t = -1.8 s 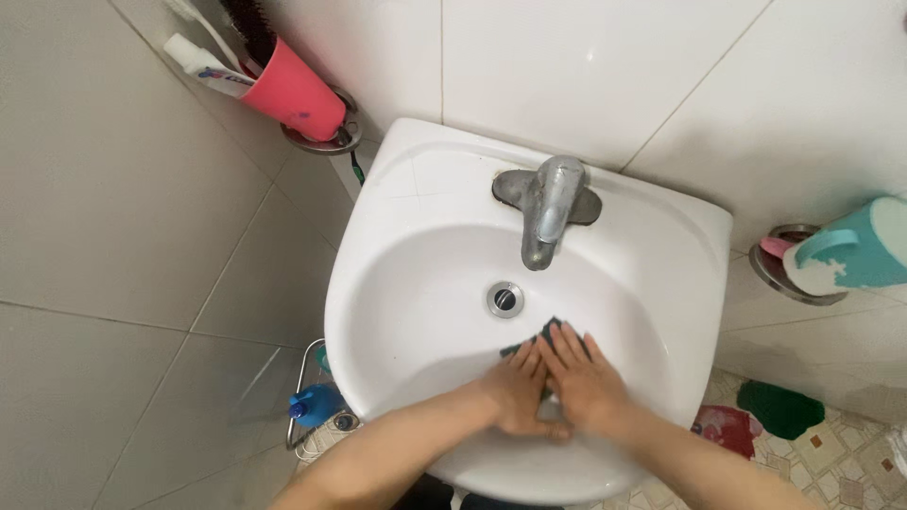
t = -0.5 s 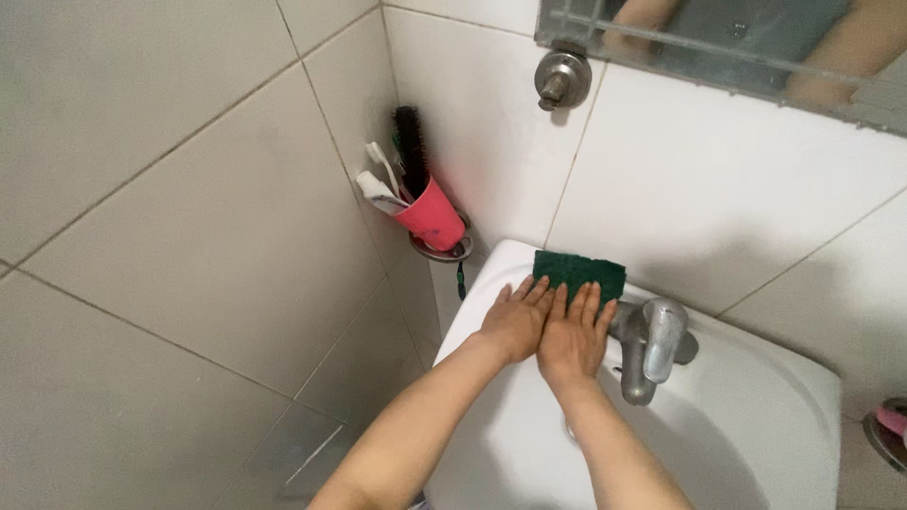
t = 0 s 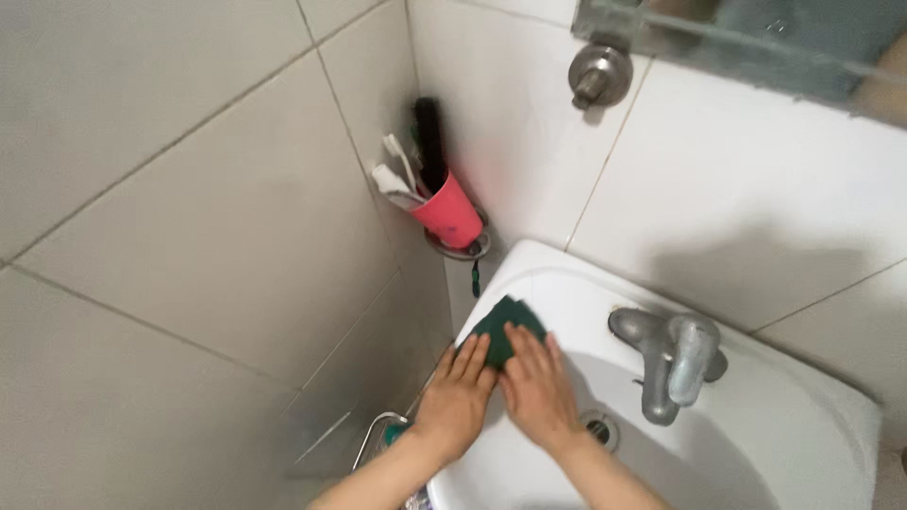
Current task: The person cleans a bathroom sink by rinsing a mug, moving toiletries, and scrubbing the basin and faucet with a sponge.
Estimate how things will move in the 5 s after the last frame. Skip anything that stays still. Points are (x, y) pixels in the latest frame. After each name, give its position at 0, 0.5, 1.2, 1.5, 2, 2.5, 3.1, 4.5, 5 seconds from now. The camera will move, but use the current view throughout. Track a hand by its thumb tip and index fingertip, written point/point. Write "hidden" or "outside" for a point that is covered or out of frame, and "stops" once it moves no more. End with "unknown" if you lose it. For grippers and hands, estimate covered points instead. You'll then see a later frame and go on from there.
green scouring pad: (503, 330) (592, 353) (524, 376) (519, 363) (562, 395) (525, 474) (555, 446) (517, 392) (623, 417)
left hand: (484, 391)/(482, 375) (584, 421)/(595, 361) (506, 457)/(519, 404) (479, 451)/(503, 395) (533, 449)/(547, 404) outside (647, 432)/(652, 430) (521, 415)/(527, 405) (601, 451)/(604, 425)
right hand: (503, 376)/(506, 371) (595, 407)/(601, 358) (514, 443)/(520, 387) (493, 416)/(514, 367) (580, 435)/(558, 387) outside/(519, 480) (697, 407)/(728, 358) (473, 441)/(509, 399) (626, 433)/(624, 422)

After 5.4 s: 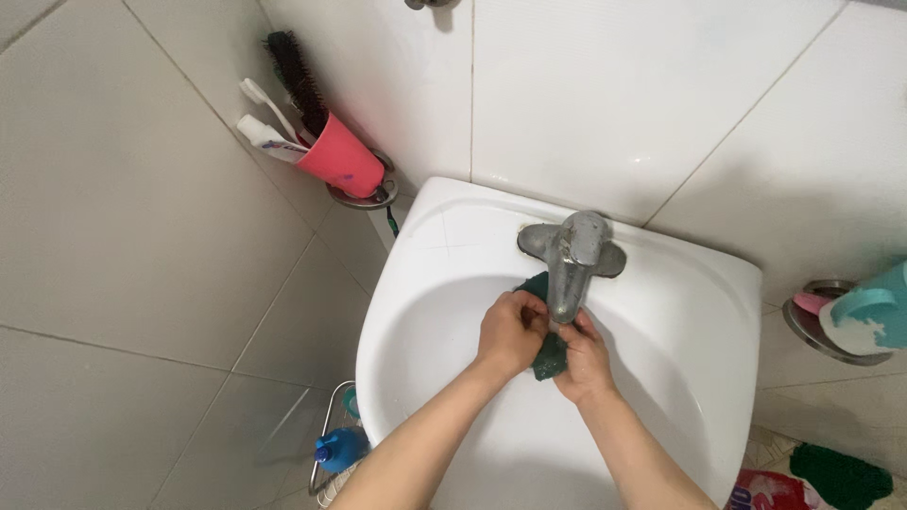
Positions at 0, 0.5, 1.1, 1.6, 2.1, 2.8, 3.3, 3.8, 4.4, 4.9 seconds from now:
green scouring pad: (546, 333) (557, 363) (509, 337) (566, 398) (580, 372) (627, 296) (682, 289) (722, 350) (721, 322) (693, 413)
left hand: (539, 317)/(539, 311) (615, 275)/(614, 234) (424, 331)/(425, 311) (470, 451)/(478, 427) (509, 440)/(529, 392) (619, 374)/(626, 306) (653, 340)/(667, 285) (698, 411)/(737, 349) (698, 415)/(720, 325) outside/(651, 409)
right hand: (560, 320)/(561, 300) (563, 323)/(562, 306) (476, 358)/(492, 319) (531, 435)/(527, 386) (576, 401)/(547, 369) (613, 316)/(622, 270) (653, 316)/(664, 272) (701, 384)/(731, 351) (712, 354)/(728, 314) (665, 441)/(662, 400)

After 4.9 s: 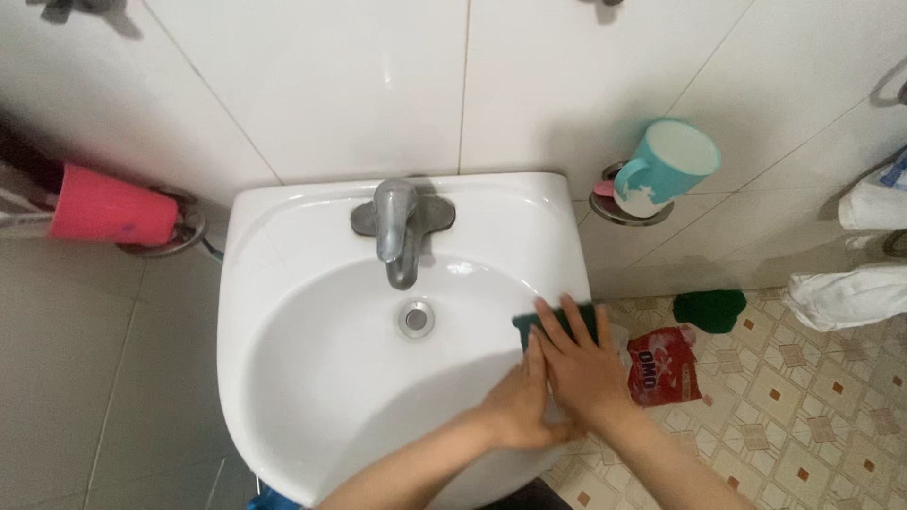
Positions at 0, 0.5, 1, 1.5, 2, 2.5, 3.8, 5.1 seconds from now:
green scouring pad: (556, 326) (488, 435) (422, 466) (447, 320) (422, 342) (326, 371) (274, 235) (256, 262)
left hand: (575, 436)/(526, 337) outside/(474, 440) outside (474, 404)/(443, 339) (463, 433)/(422, 367) (352, 393)/(314, 365) (295, 268)/(244, 231) (230, 295)/(223, 279)
right hand: (539, 361)/(530, 325) (487, 474)/(482, 439) (427, 506)/(418, 468) (445, 363)/(440, 315) (423, 396)/(412, 351) (319, 377)/(319, 350) (266, 296)/(247, 241) (250, 325)/(242, 289)

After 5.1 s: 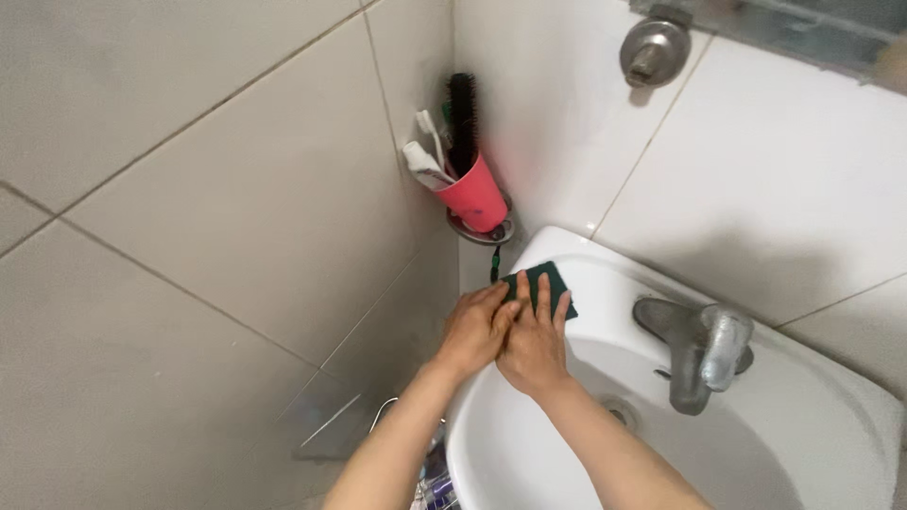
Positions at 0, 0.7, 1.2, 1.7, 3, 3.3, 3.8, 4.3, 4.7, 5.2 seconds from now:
green scouring pad: (537, 292) (539, 391) (533, 400) (629, 479) (632, 445) (666, 443) (743, 442) (711, 445) (713, 415) (705, 414)
left hand: (513, 308)/(503, 288) (536, 453)/(525, 396) (540, 496)/(525, 405) outside/(626, 509) (643, 450)/(642, 426) (658, 434)/(648, 405) (668, 461)/(645, 417) (657, 427)/(653, 394) (667, 419)/(658, 389) (673, 422)/(663, 396)
right hand: (497, 336)/(503, 302) (498, 446)/(509, 396) (508, 464)/(510, 402) outside (631, 439)/(619, 419) (668, 437)/(662, 408) (731, 455)/(728, 421) (706, 432)/(718, 407) (710, 407)/(716, 383) (707, 416)/(712, 394)

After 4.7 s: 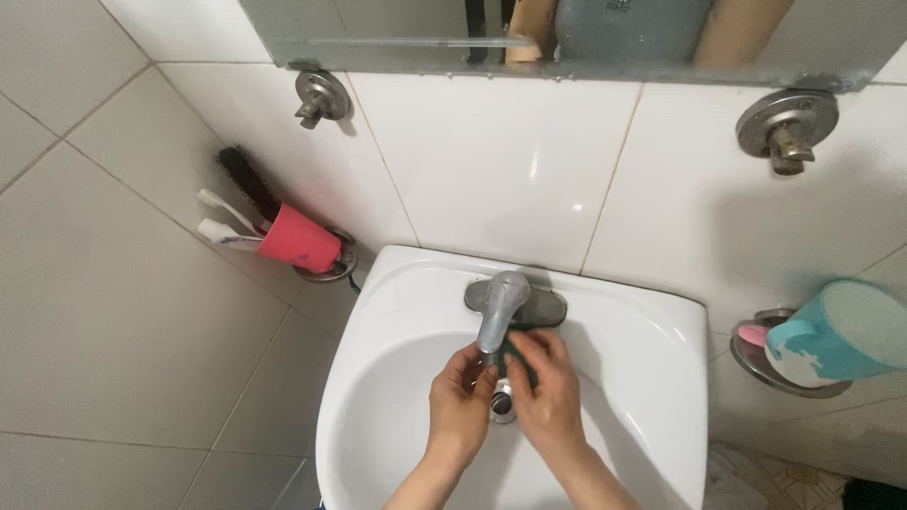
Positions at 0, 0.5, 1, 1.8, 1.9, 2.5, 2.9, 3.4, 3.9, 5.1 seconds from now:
green scouring pad: (519, 357) (531, 356) (539, 321) (511, 280) (507, 268) (513, 279) (491, 271) (505, 273) (534, 255) (500, 266)
left hand: (493, 372)/(489, 348) (494, 374)/(489, 353) (510, 373)/(492, 345) (500, 340)/(493, 315) (502, 342)/(494, 318) (509, 331)/(491, 304) (486, 285)/(459, 237) (485, 274)/(493, 263) (515, 265)/(528, 257) (489, 270)/(491, 260)
right hand: (515, 351)/(516, 328) (533, 357)/(534, 337) (545, 325)/(552, 298) (530, 287)/(504, 276) (518, 277)/(497, 268) (518, 301)/(508, 290) (489, 275)/(479, 239) (527, 287)/(518, 270) (525, 283)/(514, 267) (528, 276)/(516, 261)

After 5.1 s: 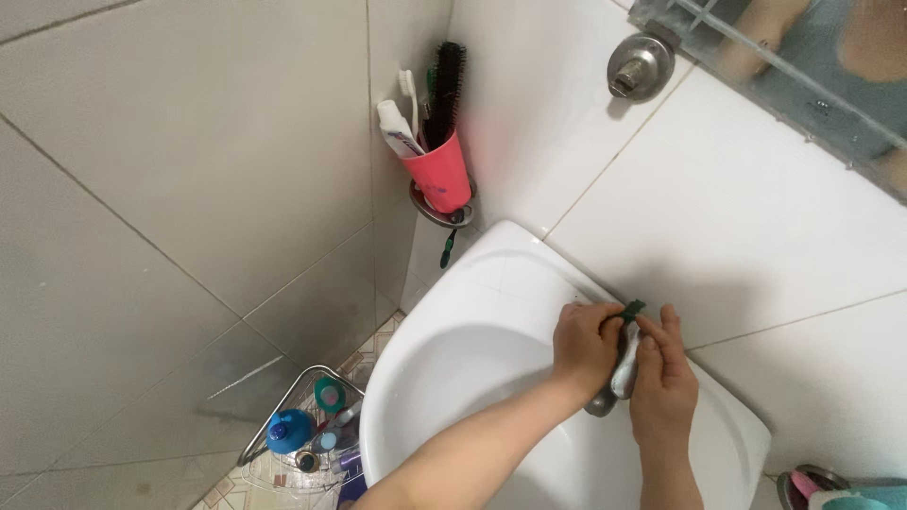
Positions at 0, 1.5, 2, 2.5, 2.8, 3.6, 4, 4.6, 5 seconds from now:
green scouring pad: (624, 317) (601, 371) (602, 394) (590, 459) (669, 422) (625, 368) (641, 372) (613, 410) (595, 419)
left hand: (612, 315)/(615, 307) (588, 386)/(591, 381) (586, 413)/(594, 407) (582, 445)/(576, 438) (599, 393)/(594, 380) (589, 390)/(582, 359) (581, 395)/(572, 372) (560, 410)/(561, 390) (559, 409)/(568, 385)
right hand: (648, 342)/(637, 320) (640, 345)/(625, 329) (644, 341)/(632, 321) (577, 466)/(599, 432) (670, 416)/(682, 388) (636, 380)/(629, 365) (647, 390)/(648, 376) (609, 411)/(613, 391) (598, 434)/(596, 413)

